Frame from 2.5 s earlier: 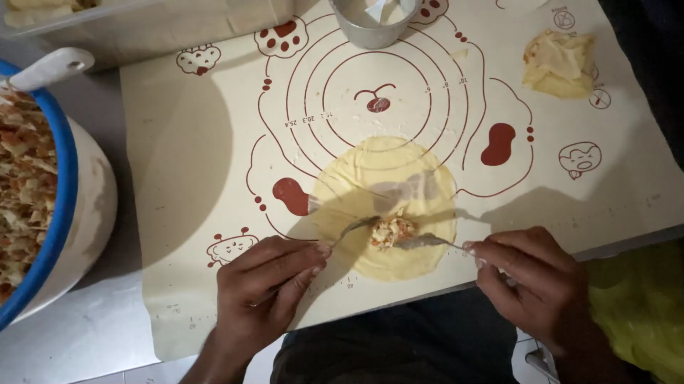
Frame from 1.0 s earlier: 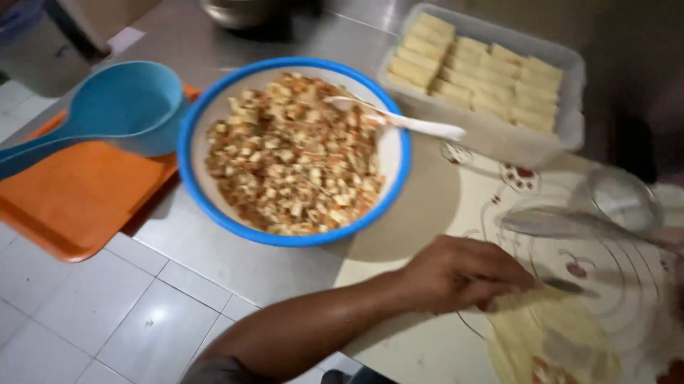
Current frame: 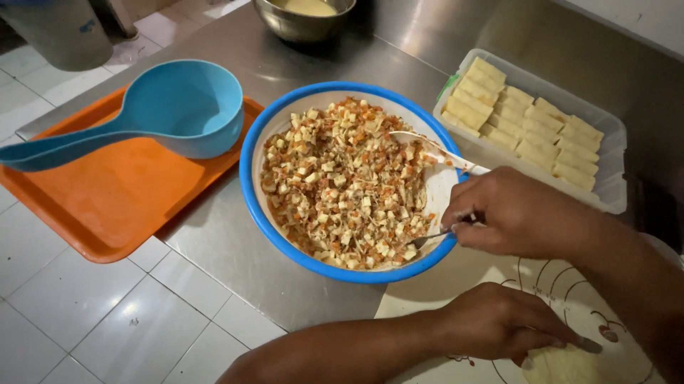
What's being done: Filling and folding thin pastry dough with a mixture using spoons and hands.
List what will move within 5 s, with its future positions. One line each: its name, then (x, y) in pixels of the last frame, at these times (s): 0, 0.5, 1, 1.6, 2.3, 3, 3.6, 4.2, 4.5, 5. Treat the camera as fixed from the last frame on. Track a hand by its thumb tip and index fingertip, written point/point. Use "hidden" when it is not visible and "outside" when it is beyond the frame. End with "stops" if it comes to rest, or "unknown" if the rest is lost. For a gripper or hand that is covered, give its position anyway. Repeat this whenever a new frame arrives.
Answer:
metal spoon: (434, 236) (677, 334) outside outside outside outside outside outside outside outside
metal spoon: (575, 340) outside outside outside outside outside outside outside outside outside
left hand: (560, 340)/(576, 341) (552, 351)/(548, 353) outside outside outside outside outside outside outside outside
right hand: (458, 232)/(442, 234) outside outside outside outside outside outside outside outside outside

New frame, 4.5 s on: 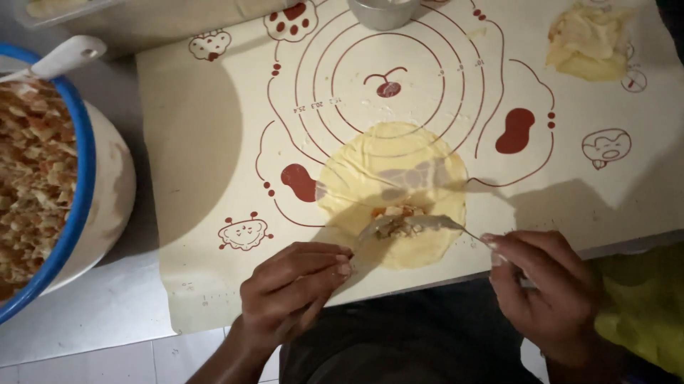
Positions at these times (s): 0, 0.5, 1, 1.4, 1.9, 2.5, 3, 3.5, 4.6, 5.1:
thin yellow pastry wrapper: (392, 195) (392, 195) (392, 195) (392, 195) (392, 195) (392, 195) (393, 204) (391, 204) (385, 191) (379, 185)
metal spoon: (457, 227) (439, 224) (454, 223) (185, 172) (67, 192) stops
metal spoon: (358, 241) (339, 239) (351, 242) outside hidden hidden (29, 269) stops
left hand: (336, 280)/(344, 271) (314, 279)/(323, 270) (325, 289)/(334, 282) outside outside (457, 190)/(480, 201) (462, 191)/(464, 200) (431, 193)/(441, 193) (345, 174)/(353, 163) (324, 184)/(313, 191)
right hand: (494, 247)/(489, 237) (485, 241)/(469, 237) (495, 245)/(486, 235) (228, 192)/(186, 192) (190, 209)/(144, 173) (495, 250)/(526, 218) (454, 248)/(470, 236) (428, 251)/(437, 248) (385, 274)/(382, 276) (379, 265)/(373, 265)

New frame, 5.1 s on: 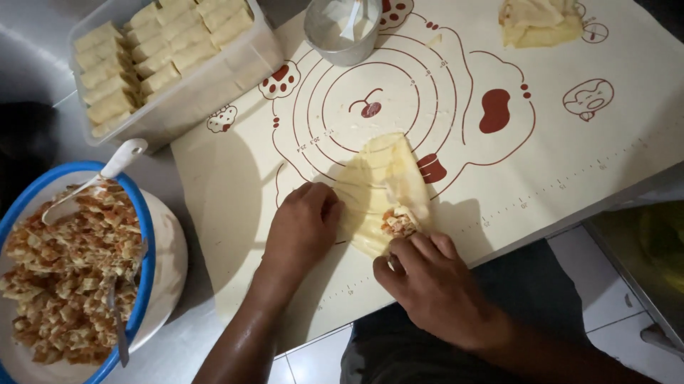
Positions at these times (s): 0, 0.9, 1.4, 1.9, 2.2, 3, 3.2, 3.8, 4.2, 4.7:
thin yellow pastry wrapper: (383, 195) (384, 192) (393, 192) (405, 200) (404, 201) (395, 201) stops
left hand: (332, 206)/(325, 214) (333, 207)/(331, 183) (351, 178)/(347, 148) (390, 162)/(394, 135) (392, 157)/(403, 147) (342, 94)/(356, 60) (298, 153)/(318, 132) (317, 182)/(320, 168) (331, 186)/(334, 175) (331, 189)/(338, 179)
right hand: (394, 263)/(388, 265) (380, 260)/(379, 257) (414, 259)/(397, 249) (433, 254)/(418, 242) (434, 256)/(418, 239) (464, 201)/(451, 184) (424, 180)/(418, 164) (392, 173)/(395, 166) stops

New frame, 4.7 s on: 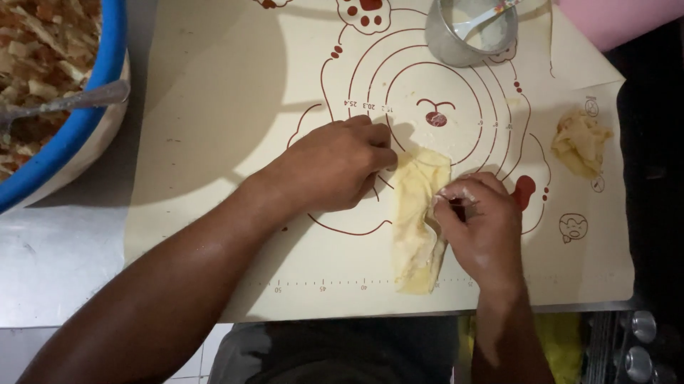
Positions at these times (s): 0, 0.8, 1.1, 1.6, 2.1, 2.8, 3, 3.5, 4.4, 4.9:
left hand: (372, 175)/(384, 171) (371, 177)/(386, 170) (384, 186)/(404, 170) (398, 189)/(411, 163) (411, 200)/(427, 152) (383, 186)/(417, 140) (383, 184)/(414, 139) (377, 180)/(412, 136) (383, 132)/(397, 106) (389, 127)/(405, 100)
right hand: (439, 200)/(442, 194) (443, 195)/(447, 191) (437, 199)/(441, 191) (511, 164)/(516, 136) (516, 72)/(498, 24) (555, 70)/(544, 34) (568, 150)/(546, 114) (534, 187)/(459, 154) (493, 158)/(429, 152) (474, 158)/(407, 158)

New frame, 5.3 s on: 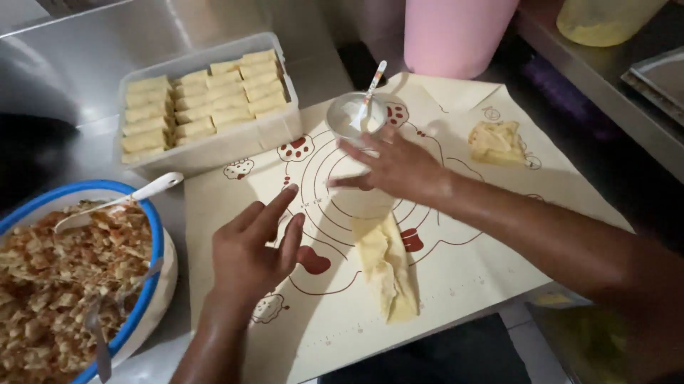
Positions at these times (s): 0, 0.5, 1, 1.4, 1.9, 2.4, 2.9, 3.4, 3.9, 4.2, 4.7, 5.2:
thin yellow pastry wrapper: (385, 267) (385, 267) (383, 257) (381, 254) (382, 244) (380, 242) (379, 235) (379, 236) (379, 236) (379, 236) (379, 235) (381, 230)
left hand: (296, 218)/(295, 191) (356, 298)/(363, 283) (385, 304)/(378, 307) (382, 296)/(380, 299) (369, 259)/(366, 255) (370, 259)/(368, 252) (380, 266)/(380, 254) (370, 267)/(365, 232) (372, 268)/(377, 243) (374, 268)/(373, 244) (375, 262)/(370, 231) (370, 244)/(368, 227)
right hand: (379, 172)/(338, 180) (462, 260)/(426, 240) (416, 304)/(410, 301) (410, 297)/(410, 294) (410, 253)/(403, 246) (395, 278)/(385, 268) (399, 261)/(393, 254) (399, 262)/(387, 241) (400, 263)/(386, 244) (401, 259)/(388, 240) (395, 254)/(381, 239) (388, 244)/(374, 227)

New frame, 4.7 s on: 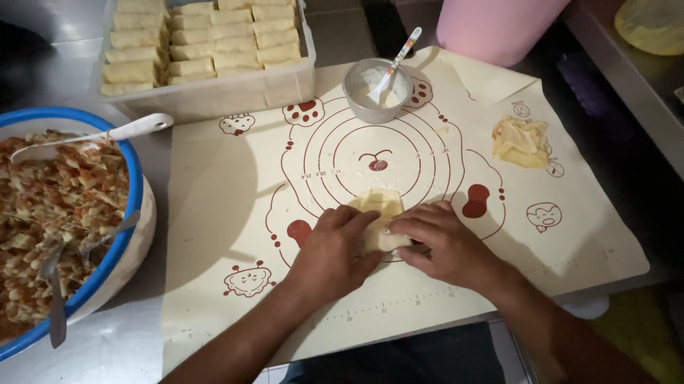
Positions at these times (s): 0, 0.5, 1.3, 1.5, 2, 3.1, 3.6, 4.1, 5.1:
thin yellow pastry wrapper: (382, 224) (383, 219) (380, 206) (380, 206) (382, 199) (372, 190) (371, 179) (365, 180) (263, 48)
left hand: (376, 255)/(376, 220) (375, 234)/(375, 215) (364, 226)/(368, 194) (363, 224)/(370, 194) (364, 211)/(371, 190) (297, 173)/(301, 161) (280, 186)/(284, 168) (278, 190)/(284, 173) (275, 197)/(283, 176)
right hand: (398, 249)/(386, 231) (393, 237)/(381, 217) (397, 222)/(386, 196) (398, 216)/(382, 194) (397, 207)/(384, 187) (407, 195)/(393, 183) (382, 190)/(367, 173) (369, 196)/(360, 171) (274, 83)/(270, 82)

